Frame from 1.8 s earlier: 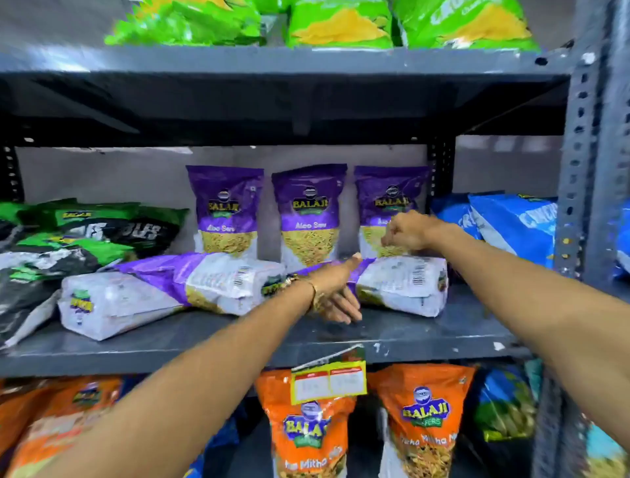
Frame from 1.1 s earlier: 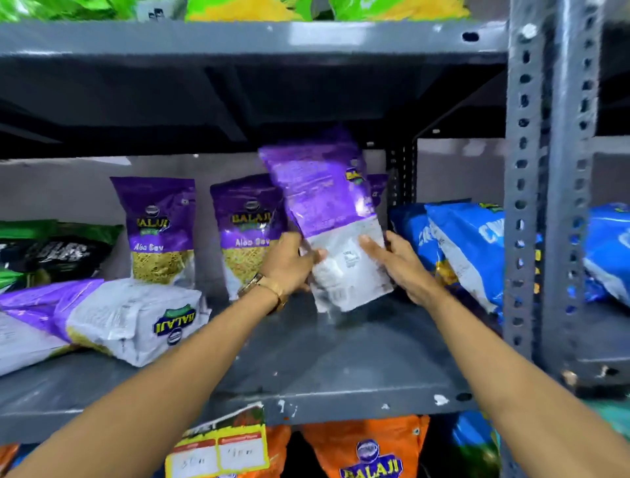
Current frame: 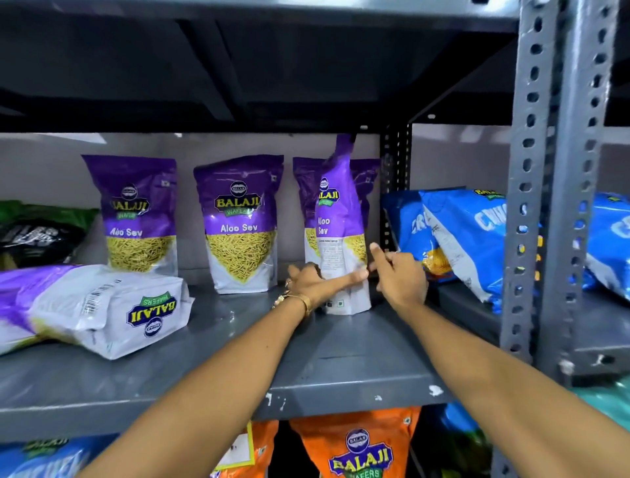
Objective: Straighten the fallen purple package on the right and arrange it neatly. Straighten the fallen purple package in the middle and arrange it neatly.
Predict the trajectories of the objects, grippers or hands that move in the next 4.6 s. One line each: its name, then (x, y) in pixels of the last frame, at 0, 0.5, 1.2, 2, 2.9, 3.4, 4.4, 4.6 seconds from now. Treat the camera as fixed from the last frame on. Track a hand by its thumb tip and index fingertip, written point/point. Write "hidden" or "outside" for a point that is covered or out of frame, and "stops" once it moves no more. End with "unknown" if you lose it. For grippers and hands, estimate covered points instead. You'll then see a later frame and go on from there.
purple Balaji Aloo Sev package: (341, 229) (342, 227) (357, 229) stops
purple Balaji Aloo Sev package: (87, 307) (87, 307) (87, 307) (87, 307) (129, 218) (224, 231) (221, 232) (218, 232)
left hand: (367, 270)/(346, 270) (325, 277)/(317, 275) (335, 264)/(317, 277) (263, 234)/(238, 233) (131, 251)/(141, 266) (211, 270)/(213, 265) (200, 274)/(196, 260) (194, 282)/(197, 264)
right hand: (374, 245)/(372, 272) (377, 255)/(370, 260) (408, 231)/(396, 267) (299, 235)/(313, 207) (143, 240)/(170, 250) (223, 247)/(249, 248) (239, 256)/(232, 267) (247, 260)/(239, 266)

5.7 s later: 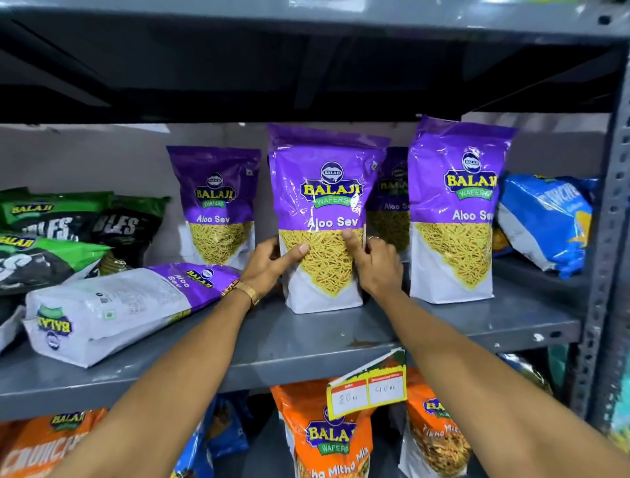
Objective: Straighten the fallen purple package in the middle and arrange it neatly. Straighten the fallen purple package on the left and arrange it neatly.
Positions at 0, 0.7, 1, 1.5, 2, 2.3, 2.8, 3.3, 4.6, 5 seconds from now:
purple Balaji Aloo Sev package: (128, 309) (128, 309) (128, 309) (117, 311) (136, 282) (156, 193) (200, 221) (200, 221) (191, 222) (181, 224)
left hand: (307, 247)/(309, 242) (284, 224)/(275, 249) (185, 228)/(174, 240) (125, 268)/(104, 278) (138, 257)/(115, 251) (175, 230)/(155, 215) (212, 272)/(177, 236) (185, 258)/(172, 262) (167, 291)/(164, 286) (146, 296)/(144, 289)
right hand: (345, 231)/(361, 260) (360, 226)/(382, 218) (235, 234)/(252, 251) (114, 284)/(164, 338) (124, 287)/(157, 304) (205, 245)/(209, 230) (230, 241)/(246, 243) (256, 233)/(240, 262) (226, 248)/(227, 283) (220, 269)/(226, 288)

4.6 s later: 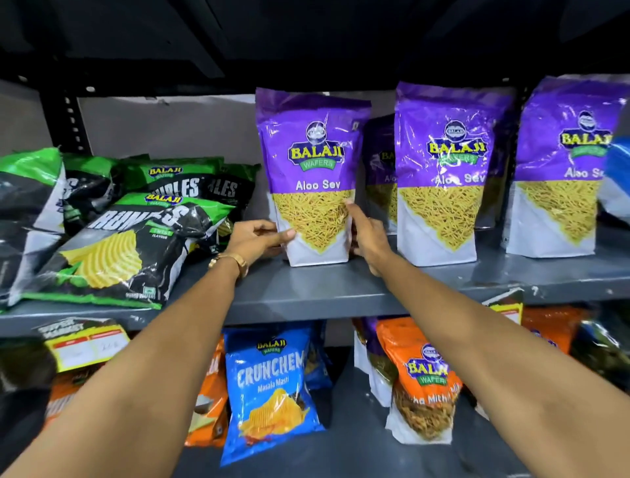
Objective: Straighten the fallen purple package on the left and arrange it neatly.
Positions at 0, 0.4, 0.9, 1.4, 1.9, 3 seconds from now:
left hand: (294, 238)/(283, 236) (284, 240)/(278, 236) (287, 256)/(288, 222) (336, 199)/(308, 153) (442, 221)/(392, 215) (583, 199)/(502, 201)
right hand: (345, 202)/(347, 233) (346, 218)/(347, 237) (347, 249)/(340, 253) (386, 219)/(392, 185) (452, 210)/(456, 204) (613, 186)/(571, 196)

